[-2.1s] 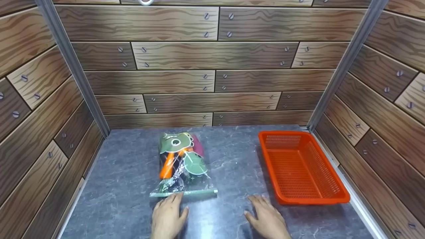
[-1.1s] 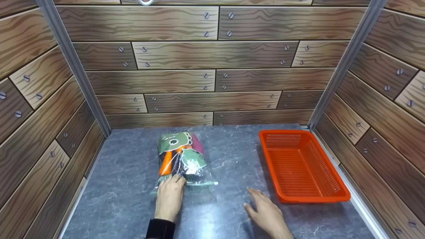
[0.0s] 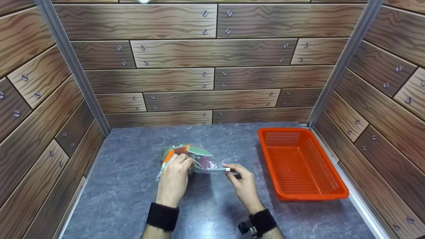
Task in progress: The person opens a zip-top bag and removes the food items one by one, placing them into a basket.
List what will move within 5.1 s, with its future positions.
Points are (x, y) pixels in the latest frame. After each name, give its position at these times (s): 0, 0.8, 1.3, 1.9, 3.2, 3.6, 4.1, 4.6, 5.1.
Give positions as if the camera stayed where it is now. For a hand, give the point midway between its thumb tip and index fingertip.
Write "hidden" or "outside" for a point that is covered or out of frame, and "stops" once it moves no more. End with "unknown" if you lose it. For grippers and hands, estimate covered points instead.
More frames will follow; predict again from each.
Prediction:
clear zip-top bag of toy vegetables: (193, 161) (203, 172) (206, 174) (209, 176) (208, 174) stops
left hand: (198, 167) (201, 152) (206, 152) (231, 150) (223, 151) (215, 150) (205, 149) (195, 148) (187, 146)
right hand: (229, 170) (241, 152) (243, 151) (238, 151) (243, 151) (246, 150) (250, 150) (253, 151) (255, 150)

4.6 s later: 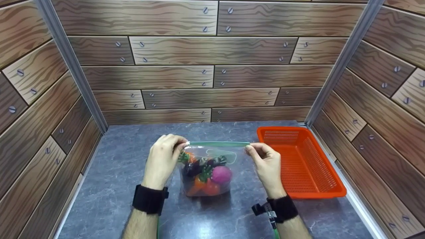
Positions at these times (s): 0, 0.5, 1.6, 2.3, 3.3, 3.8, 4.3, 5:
clear zip-top bag of toy vegetables: (207, 171) (207, 171) (207, 173) (212, 177) (222, 187) (226, 191) (227, 188) (224, 186)
left hand: (194, 146) (187, 144) (192, 148) (211, 160) (233, 180) (241, 179) (236, 170) (227, 167)
right hand: (252, 149) (255, 149) (255, 148) (256, 150) (255, 154) (254, 155) (259, 155) (251, 181)

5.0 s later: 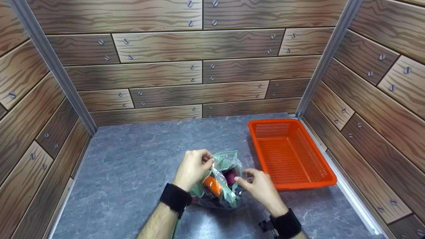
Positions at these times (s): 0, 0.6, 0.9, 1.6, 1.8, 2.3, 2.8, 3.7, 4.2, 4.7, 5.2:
clear zip-top bag of toy vegetables: (217, 182) (197, 180) (188, 179) (187, 179) (188, 179) (190, 181) stops
dark purple toy eggplant: hidden hidden hidden hidden hidden hidden hidden (204, 179) (215, 172) (233, 160) (252, 149)
left hand: (219, 162) (199, 156) (191, 156) (190, 159) (191, 159) (194, 160) (196, 163) stops
right hand: (244, 175) (219, 174) (211, 174) (208, 171) (205, 174) (212, 183) (213, 188) (216, 179) (233, 169) (253, 159) (272, 152)

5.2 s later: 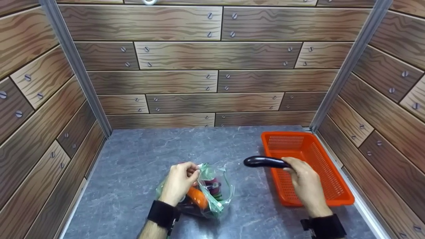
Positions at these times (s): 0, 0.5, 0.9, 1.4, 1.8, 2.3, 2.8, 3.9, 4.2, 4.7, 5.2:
dark purple toy eggplant: (268, 162) (290, 162) (298, 167) (296, 174) (295, 178) (289, 180) (296, 179) stops
right hand: (286, 165) (306, 164) (314, 168) (310, 174) (307, 179) (306, 183) (298, 175) (266, 171) (257, 174) (244, 179) (230, 187)

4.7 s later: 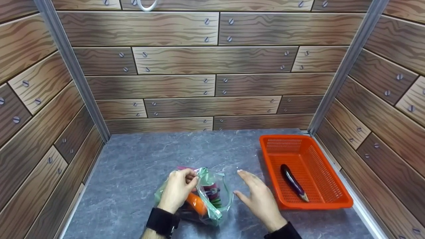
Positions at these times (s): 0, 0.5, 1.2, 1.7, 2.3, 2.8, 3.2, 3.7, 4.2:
right hand: (242, 183) (229, 191) (220, 193) (214, 195) (215, 196) (216, 196) (218, 195) (224, 193) (235, 188)

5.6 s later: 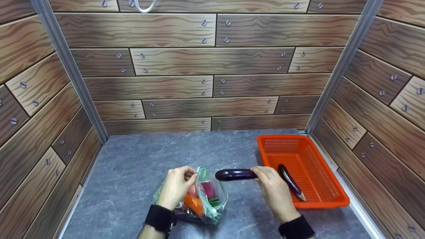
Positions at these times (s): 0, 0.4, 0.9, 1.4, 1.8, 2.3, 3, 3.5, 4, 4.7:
clear zip-top bag of toy vegetables: (196, 197) (196, 197) (196, 197) (196, 197) (196, 197) (196, 197) (196, 197) (195, 196) (195, 189) (191, 182)
dark purple toy eggplant: (238, 175) (253, 166) (274, 162) (287, 166) (287, 170) (286, 179) (284, 182) stops
left hand: (204, 177) (204, 176) (204, 176) (204, 177) (204, 178) (204, 178) (202, 179) (205, 173) (210, 156) (200, 145)
right hand: (258, 175) (271, 169) (290, 169) (301, 174) (301, 180) (300, 184) (297, 179) (281, 170) (249, 176) (220, 180)

